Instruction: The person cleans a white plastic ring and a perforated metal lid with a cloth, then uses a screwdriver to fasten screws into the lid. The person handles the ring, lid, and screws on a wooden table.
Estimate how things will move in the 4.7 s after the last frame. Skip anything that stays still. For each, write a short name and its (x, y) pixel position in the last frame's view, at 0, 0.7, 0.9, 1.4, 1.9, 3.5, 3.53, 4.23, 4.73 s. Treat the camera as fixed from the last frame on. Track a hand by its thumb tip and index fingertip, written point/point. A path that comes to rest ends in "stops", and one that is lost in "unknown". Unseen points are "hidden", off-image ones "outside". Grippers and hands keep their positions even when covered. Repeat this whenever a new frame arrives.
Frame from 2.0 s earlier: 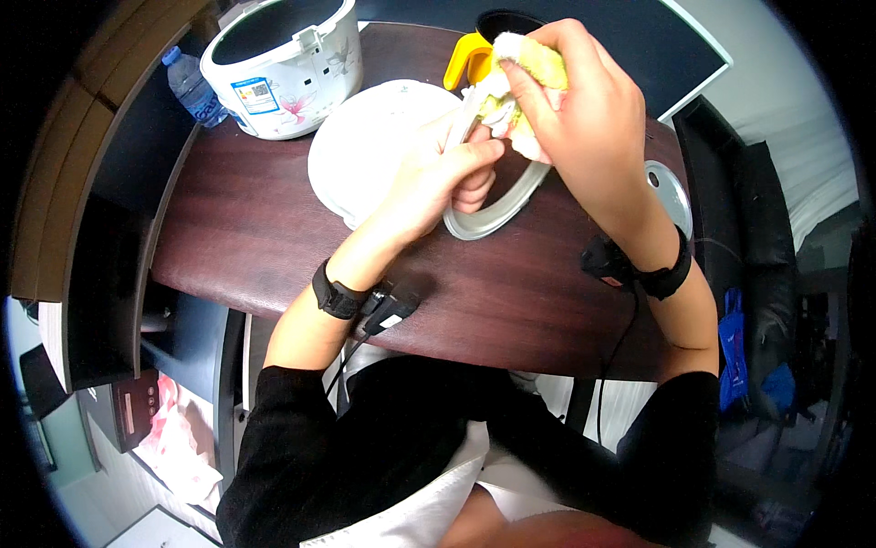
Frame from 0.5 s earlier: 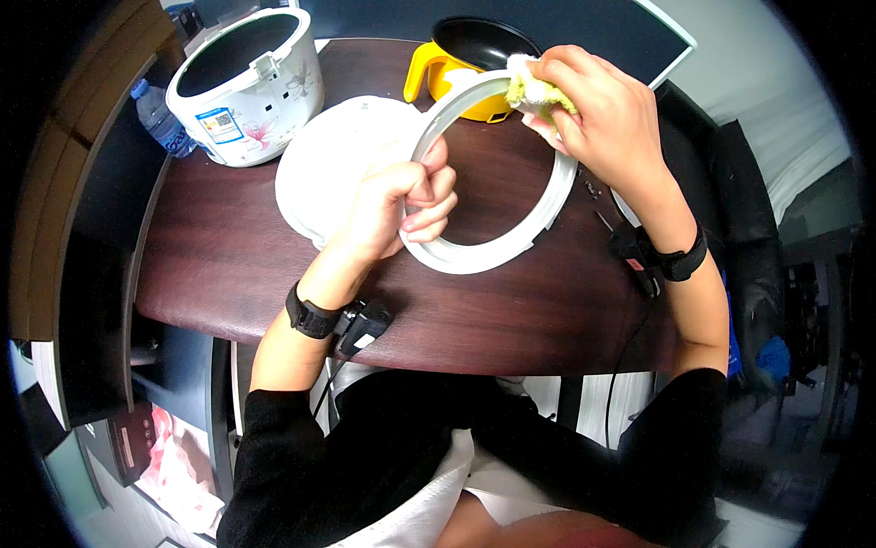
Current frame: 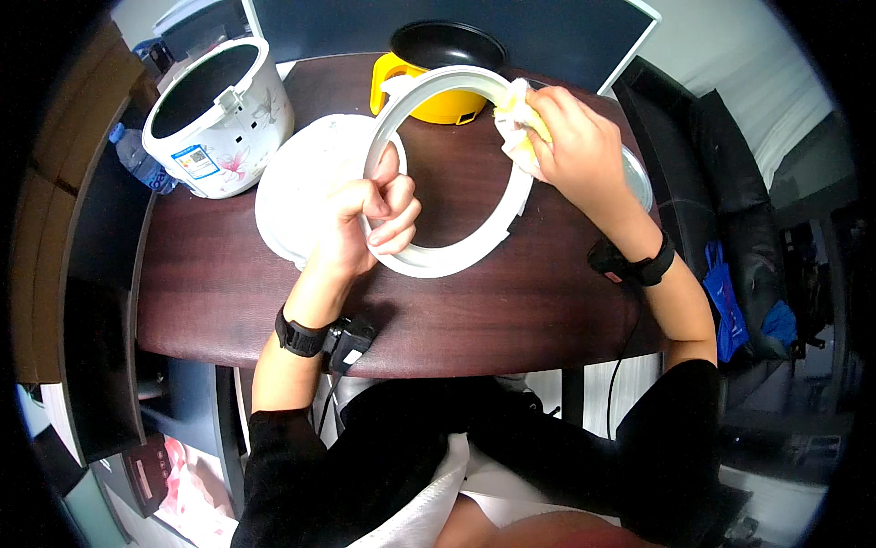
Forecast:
white plastic ring: (449, 171) (456, 175) (457, 179) (454, 178) (447, 170) (400, 142) (401, 142) (412, 140) (431, 150)
yellow and white cloth: (521, 126) (465, 109) (474, 114) (502, 108) (534, 183) (503, 241) (524, 230) (575, 145) (476, 153)
left hand: (382, 202)/(367, 189) (388, 199)/(382, 184) (391, 202)/(386, 184) (382, 198)/(369, 185) (371, 198)/(362, 179) (345, 181)/(333, 173) (346, 181)/(334, 173) (341, 180)/(337, 168) (351, 188)/(350, 172)
right hand: (531, 128)/(528, 96) (477, 131)/(459, 88) (475, 129)/(465, 89) (508, 122)/(500, 88) (530, 185)/(539, 167) (503, 231)/(503, 205) (524, 219)/(525, 195) (594, 116)/(575, 117) (502, 103)/(500, 90)

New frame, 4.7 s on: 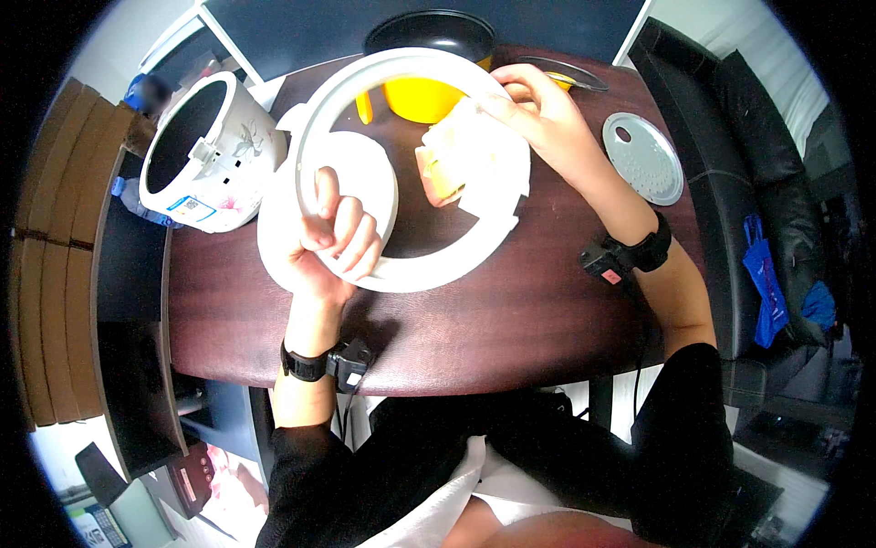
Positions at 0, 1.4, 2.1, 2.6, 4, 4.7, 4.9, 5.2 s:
white plastic ring: (408, 170) (457, 210) (451, 213) (459, 226) (515, 293) (506, 285) stops
left hand: (323, 233)/(321, 213) (402, 202)/(382, 171) (394, 190)/(376, 176) (402, 197)/(384, 179) (450, 259)/(462, 227) (461, 259)/(456, 223) (456, 256)/(454, 227) (467, 256)/(454, 217)
right hand: (486, 99)/(487, 82) (485, 150)/(503, 129) (483, 153)/(501, 134) (504, 181)/(508, 161) (507, 385)/(514, 357) (673, 157)/(693, 179) (663, 165)/(687, 189) (686, 159)/(689, 171)

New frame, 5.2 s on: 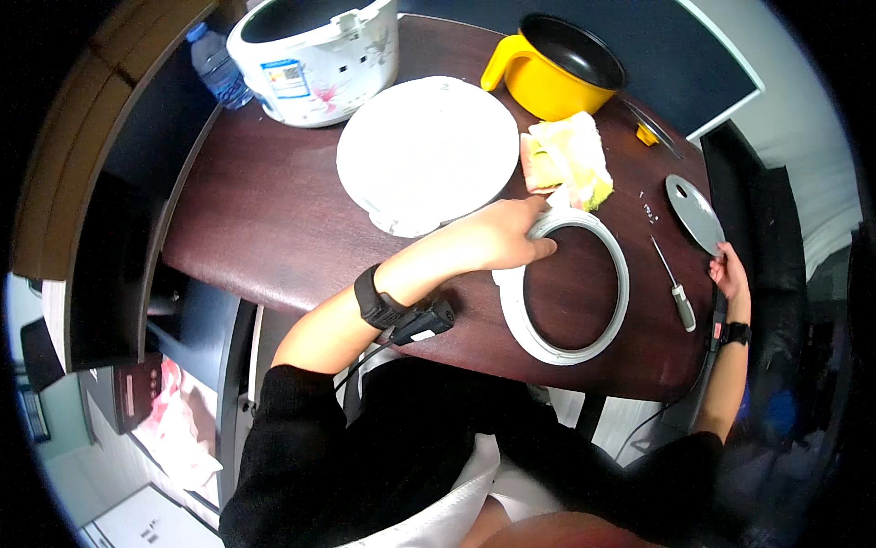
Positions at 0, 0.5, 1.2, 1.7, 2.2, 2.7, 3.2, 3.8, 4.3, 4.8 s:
perforated metal lid: (695, 215) (685, 160) (457, 129) (421, 133) (423, 146) (432, 148) (426, 157) stops
left hand: (552, 246)/(543, 208) (445, 171)/(457, 166) (360, 131)/(370, 135) (355, 106)/(378, 116) (378, 144)/(384, 122) (381, 151)/(388, 116) (384, 138)/(385, 110) stops
right hand: (720, 241)/(718, 252) (744, 200)/(732, 190) (543, 114)/(529, 126) (535, 166)/(534, 155) (527, 163)/(520, 153) (488, 135)/(519, 110) (486, 160)/(508, 124) (463, 139)/(484, 108) (464, 120)/(488, 102) (458, 102)/(477, 100)

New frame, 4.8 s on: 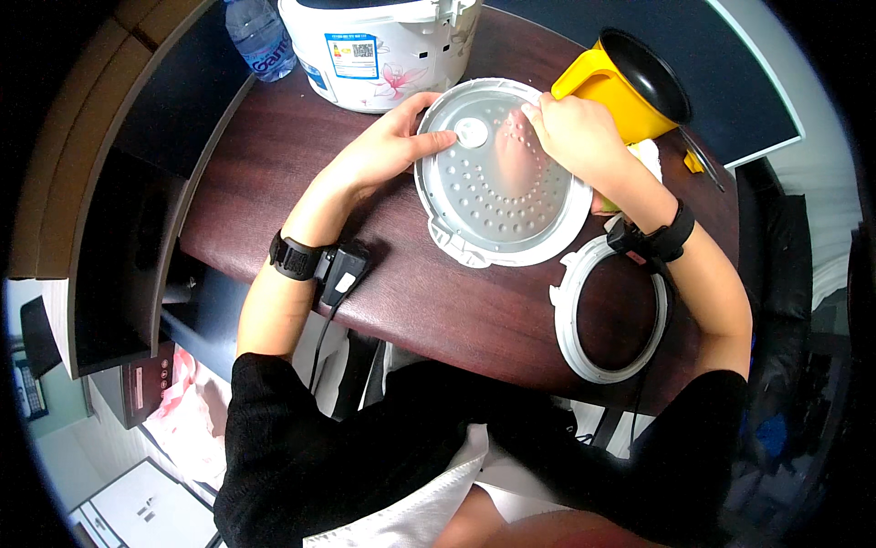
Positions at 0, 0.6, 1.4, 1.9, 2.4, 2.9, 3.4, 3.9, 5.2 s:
white rice cooker lid: (502, 173) (502, 175) (500, 176) (500, 178) (502, 178) (502, 179) (508, 178) (709, 271) (609, 304)
left hand: (458, 136)/(457, 108) (462, 135)/(461, 110) (454, 131)/(452, 111) (452, 131)/(451, 110) (454, 123)/(450, 108) (454, 123)/(453, 109) (471, 136)/(466, 96) (662, 266)/(738, 272) (578, 374)/(613, 373)
right hand: (529, 110)/(544, 109) (551, 109)/(548, 113) (541, 124)/(549, 117) (535, 105)/(537, 105) (555, 98)/(551, 99) (532, 111)/(549, 81) (623, 181)/(631, 160) (733, 283)/(686, 276) (669, 315)/(666, 288)

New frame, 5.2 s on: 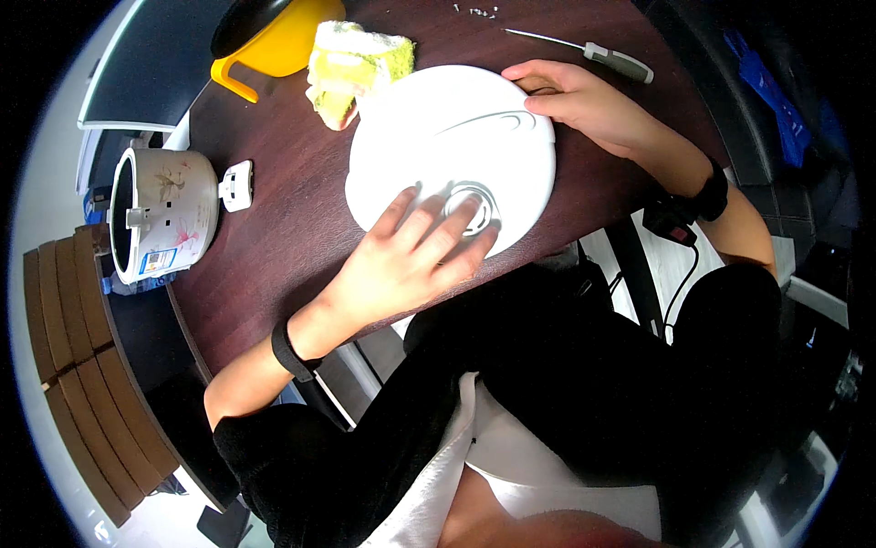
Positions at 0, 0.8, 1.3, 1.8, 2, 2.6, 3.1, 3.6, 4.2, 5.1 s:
white rice cooker lid: (450, 162) (456, 162) (468, 151) (473, 152) (484, 145) (479, 147) (472, 151) stops
left hand: (459, 262)/(489, 230) (336, 209)/(343, 176) (301, 204)/(327, 181) (251, 237)/(283, 208) (251, 233)/(282, 204) (248, 228)/(281, 201) (247, 226)/(280, 200) (251, 221)/(284, 199) (259, 211)/(296, 196) (263, 197)/(294, 183)
right hand: (524, 100)/(500, 78) (500, 112)/(478, 72) (483, 144)/(456, 112) (488, 150)/(486, 102) (503, 139)/(504, 94) (498, 142)/(497, 96) (490, 147)/(485, 104) (490, 150)/(477, 115) (487, 151)/(477, 111) (486, 158)/(479, 119)

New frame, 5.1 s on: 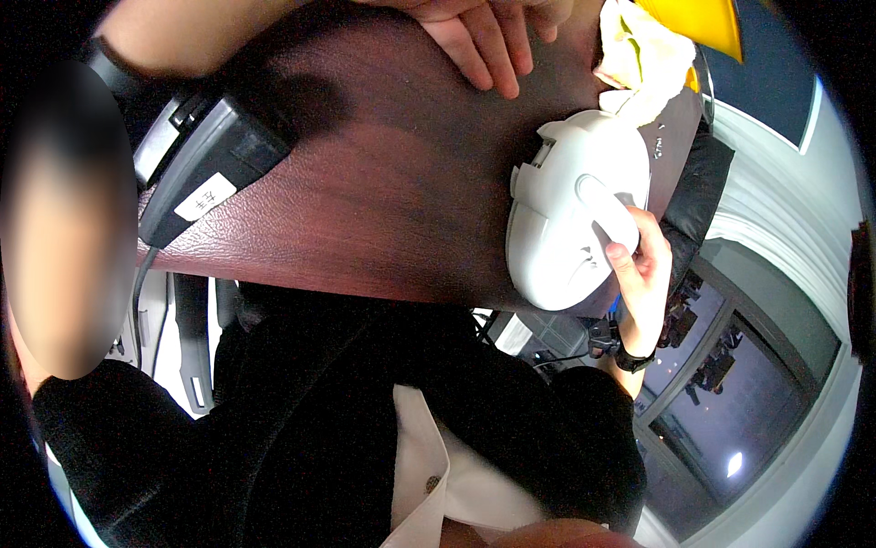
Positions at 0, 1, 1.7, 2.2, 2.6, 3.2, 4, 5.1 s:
white rice cooker lid: (578, 210) (559, 185) (558, 197) (564, 201) (563, 201) (612, 127) (222, 9) (550, 5)
left hand: (560, 4)/(541, 34) (531, 85)/(520, 39) (587, 214)/(589, 170) (589, 216)/(595, 171) (588, 211)/(592, 171) (691, 174)/(659, 84) (172, 0)/outside (572, 176)/(601, 131)
right hand: (602, 245)/(614, 214) (593, 239)/(585, 222) (600, 261)/(595, 253) (598, 265)/(590, 262) (600, 266)/(593, 260) (599, 264)/(592, 255) (637, 219)/(619, 219) (606, 185)/(594, 208)

